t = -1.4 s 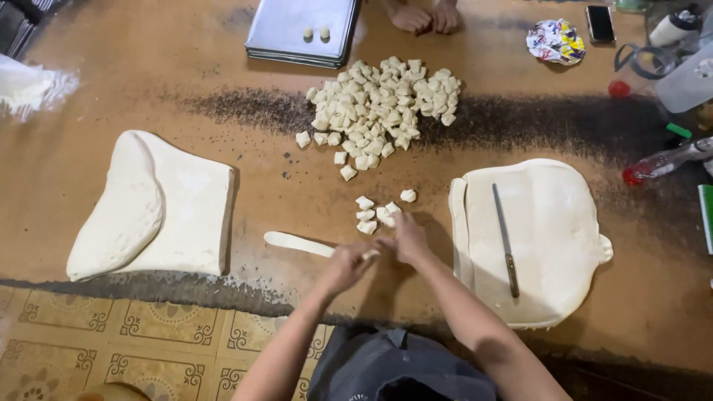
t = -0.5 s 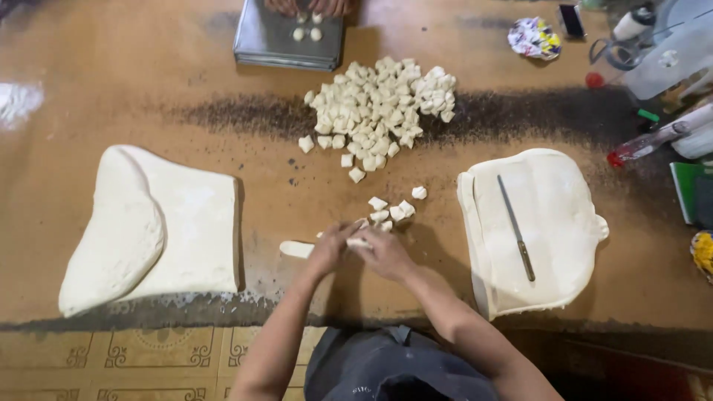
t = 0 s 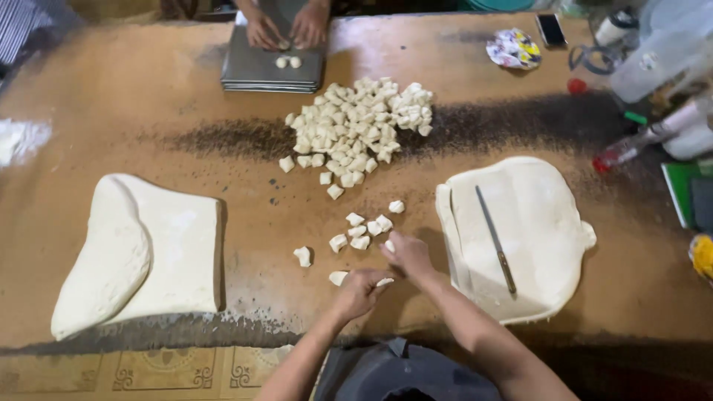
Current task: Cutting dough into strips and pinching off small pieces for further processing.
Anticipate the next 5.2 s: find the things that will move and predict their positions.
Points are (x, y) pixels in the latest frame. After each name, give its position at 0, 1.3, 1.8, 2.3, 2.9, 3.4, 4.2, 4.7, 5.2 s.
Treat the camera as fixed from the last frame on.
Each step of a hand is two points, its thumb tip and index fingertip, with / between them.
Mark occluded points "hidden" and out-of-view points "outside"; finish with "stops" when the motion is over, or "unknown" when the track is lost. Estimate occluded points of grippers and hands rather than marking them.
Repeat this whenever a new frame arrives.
dough strip: (354, 280) (376, 271) (374, 245) (355, 247) (362, 248) (381, 255) (373, 241) hidden hidden
handful of small dough pieces: (365, 229) (365, 229) (365, 229) (365, 229) (365, 229) (365, 229) (365, 229) (365, 229) (376, 95)
left hand: (390, 283)/(395, 283) (386, 271)/(383, 278) (376, 260)/(370, 265) (357, 249)/(366, 228) (364, 254)/(368, 228) (376, 274)/(382, 230) (372, 252)/(371, 245) (316, 279)/(302, 249) (361, 145)/(377, 161)
right hand: (381, 248)/(394, 246) (376, 244)/(390, 241) (366, 246)/(376, 240) (347, 248)/(348, 242) (356, 253)/(357, 246) (380, 266)/(384, 257) (361, 244)/(365, 230) (380, 263)/(407, 226) (384, 140)/(391, 118)

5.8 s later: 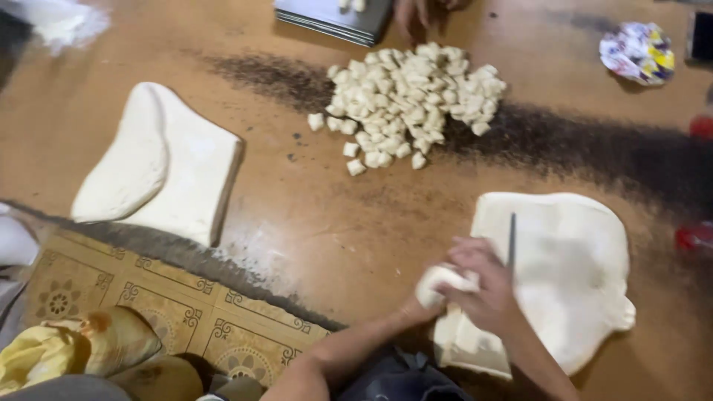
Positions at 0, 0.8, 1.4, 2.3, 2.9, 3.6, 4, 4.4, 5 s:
dough strip: (443, 284) (282, 286) (329, 281) (307, 267) (308, 272) (280, 259) (284, 256) (299, 266) (296, 267)
left hand: (467, 291)/(451, 260) (377, 274)/(372, 275) (389, 281)/(388, 281) (355, 257)/(372, 228) (358, 276)/(366, 241) (329, 265)/(353, 222) (346, 262)/(354, 258) (360, 252)/(359, 253) (350, 262)/(355, 261)
right hand: (439, 288)/(452, 261) (322, 264)/(334, 277) (383, 268)/(396, 265) (370, 256)/(382, 233) (369, 268)/(380, 244) (327, 261)/(337, 255) (363, 243)/(371, 226) (349, 243)/(359, 236) (336, 253)/(345, 244)

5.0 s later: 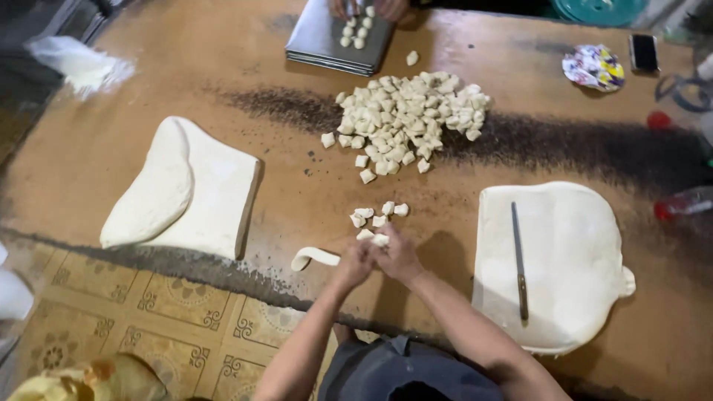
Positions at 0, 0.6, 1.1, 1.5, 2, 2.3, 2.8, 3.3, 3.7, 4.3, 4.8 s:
dough strip: (331, 260) (317, 251) (325, 245) (357, 252) (373, 259) (368, 233) (372, 243) (367, 233) (387, 246) (411, 246) (400, 241)
left hand: (379, 253)/(383, 253) (357, 248)/(364, 248) (351, 243)/(354, 241) (360, 263)/(366, 227) (377, 267)/(384, 265) (372, 235)/(377, 237) (369, 253)/(388, 209) (376, 247)/(379, 217) (386, 254)/(384, 252) (406, 265)/(401, 265) (396, 252)/(407, 240)
right hand: (368, 243)/(374, 236) (350, 238)/(357, 231) (343, 237)/(345, 233) (365, 250)/(378, 231) (382, 240)/(402, 230) (361, 231)/(362, 228) (364, 251)/(374, 243) (383, 242)/(398, 218) (387, 226)/(397, 236) (400, 238)/(410, 242) (386, 246)/(394, 235)

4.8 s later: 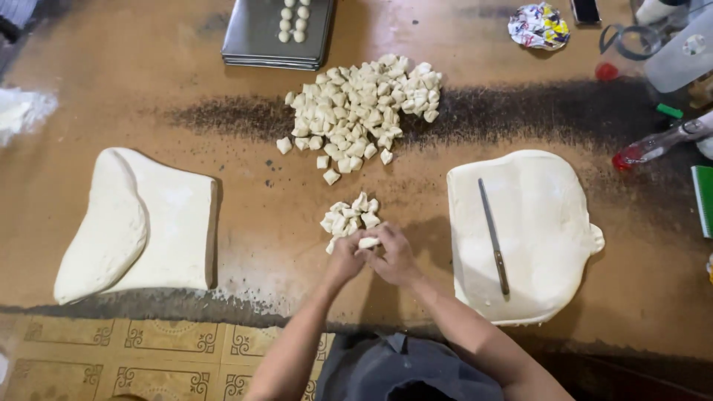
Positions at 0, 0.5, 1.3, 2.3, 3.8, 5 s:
long knife with wooden handle: (494, 236) (494, 236) (494, 232) (471, 269) (495, 364) (520, 336)
left hand: (367, 253)/(376, 238) (331, 247)/(333, 217) (398, 235)/(391, 232) (434, 198)/(429, 190) (402, 248)/(390, 242) (452, 306)/(446, 290)
right hand: (355, 250)/(361, 237) (348, 248)/(364, 202) (495, 250)/(496, 253) (480, 270)/(471, 280) outside/(503, 365) (519, 372)/(532, 349)

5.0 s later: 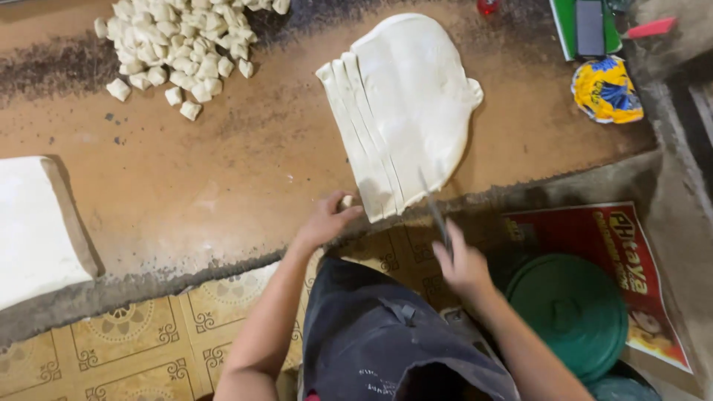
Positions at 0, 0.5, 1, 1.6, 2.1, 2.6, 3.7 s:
long knife with wooden handle: (438, 217) (401, 103) stops
dough strip: (346, 145) (352, 142) (329, 143) (232, 205) (168, 227) (169, 222) (188, 219)
left hand: (361, 210)/(355, 198) (313, 186)/(318, 156) (342, 173)/(308, 140) (261, 231)/(231, 173) (252, 216)/(251, 216) (238, 171)/(231, 157) (238, 173)/(240, 174)
right hand: (435, 247)/(445, 224) (325, 89)/(324, 88) (318, 141)/(319, 131) (300, 204)/(311, 194) (170, 237)/(178, 220) (186, 176)/(177, 155) (223, 159)/(225, 150)

